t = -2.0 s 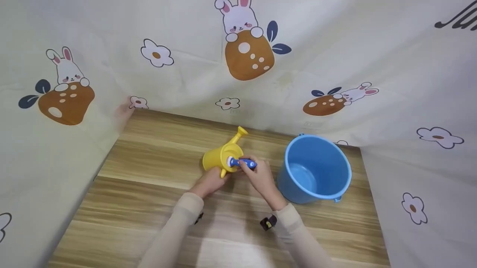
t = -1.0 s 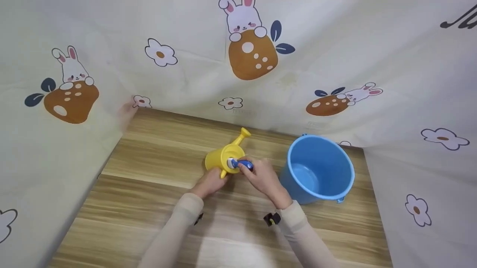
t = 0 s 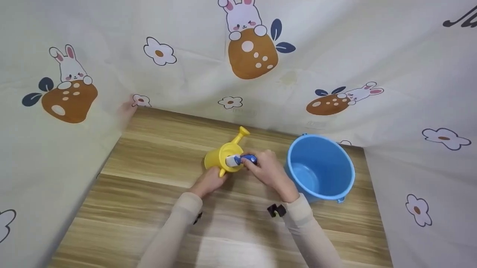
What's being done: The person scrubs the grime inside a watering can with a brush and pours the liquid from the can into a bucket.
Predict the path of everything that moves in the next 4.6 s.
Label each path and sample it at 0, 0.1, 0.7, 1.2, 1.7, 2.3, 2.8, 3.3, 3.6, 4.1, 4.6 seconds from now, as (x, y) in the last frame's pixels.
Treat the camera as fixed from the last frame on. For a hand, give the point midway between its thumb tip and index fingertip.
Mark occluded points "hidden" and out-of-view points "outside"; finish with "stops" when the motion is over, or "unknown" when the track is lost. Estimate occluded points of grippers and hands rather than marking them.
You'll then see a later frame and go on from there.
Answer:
yellow watering can: (224, 156) (223, 156) (224, 156) (223, 156) (225, 155) (225, 155) (225, 155) (226, 156) (226, 156) (226, 154) (222, 147)
blue and white scrub brush: (240, 159) (239, 160) (242, 160) (244, 157) (275, 151) (268, 157) (256, 165) (251, 167) (250, 169) (250, 173) (264, 198)
left hand: (224, 179) (224, 179) (223, 178) (222, 178) (222, 178) (222, 178) (221, 178) (223, 178) (223, 178) (222, 176) (215, 169)
right hand: (238, 160) (238, 160) (241, 159) (248, 154) (274, 144) (264, 160) (251, 171) (245, 178) (241, 185) (242, 185) (273, 168)

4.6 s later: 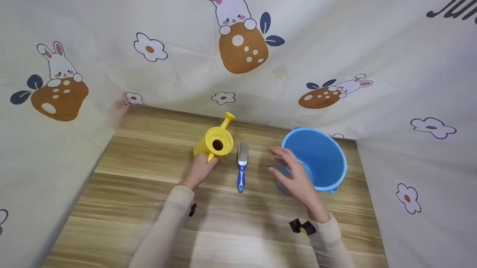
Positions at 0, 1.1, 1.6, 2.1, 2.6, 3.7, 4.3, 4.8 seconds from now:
yellow watering can: (215, 142) (222, 121) (239, 118) (266, 116) (282, 113) (292, 111) (296, 113) (299, 112)
blue plastic bucket: (312, 162) (304, 161) (297, 160) stops
left hand: (210, 164) (215, 147) (231, 145) (256, 144) (270, 143) (280, 140) (283, 141) (285, 140)
right hand: (266, 160) (329, 164) (317, 171) stops

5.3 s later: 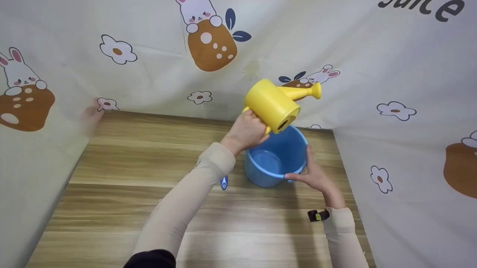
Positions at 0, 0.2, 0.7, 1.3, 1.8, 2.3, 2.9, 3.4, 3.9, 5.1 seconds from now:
yellow watering can: (273, 105) (274, 105) (275, 105) (276, 105) (277, 104) (279, 103) (282, 102) stops

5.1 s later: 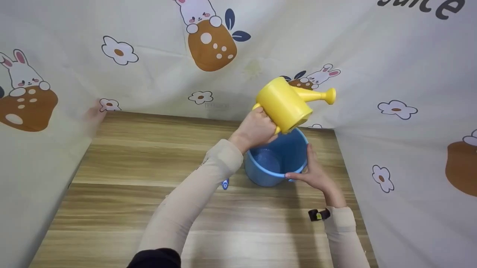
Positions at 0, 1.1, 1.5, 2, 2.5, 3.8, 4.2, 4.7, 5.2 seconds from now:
yellow watering can: (284, 104) (280, 108) (277, 108) (272, 109) (271, 109) (270, 108) (267, 109) (262, 111) (252, 112)
left hand: (271, 130) (266, 135) (264, 136) (262, 136) (263, 135) (262, 131) (259, 129) (253, 130) (245, 130)

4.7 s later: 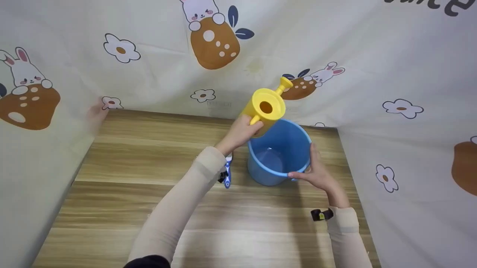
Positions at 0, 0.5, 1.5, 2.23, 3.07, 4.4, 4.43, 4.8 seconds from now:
yellow watering can: (265, 109) (255, 110) (239, 113) (219, 119) (203, 130) (190, 138) (189, 138) (183, 138)
left hand: (255, 129) (248, 129) (232, 132) (214, 137) (200, 146) (188, 153) (188, 152) (184, 154)

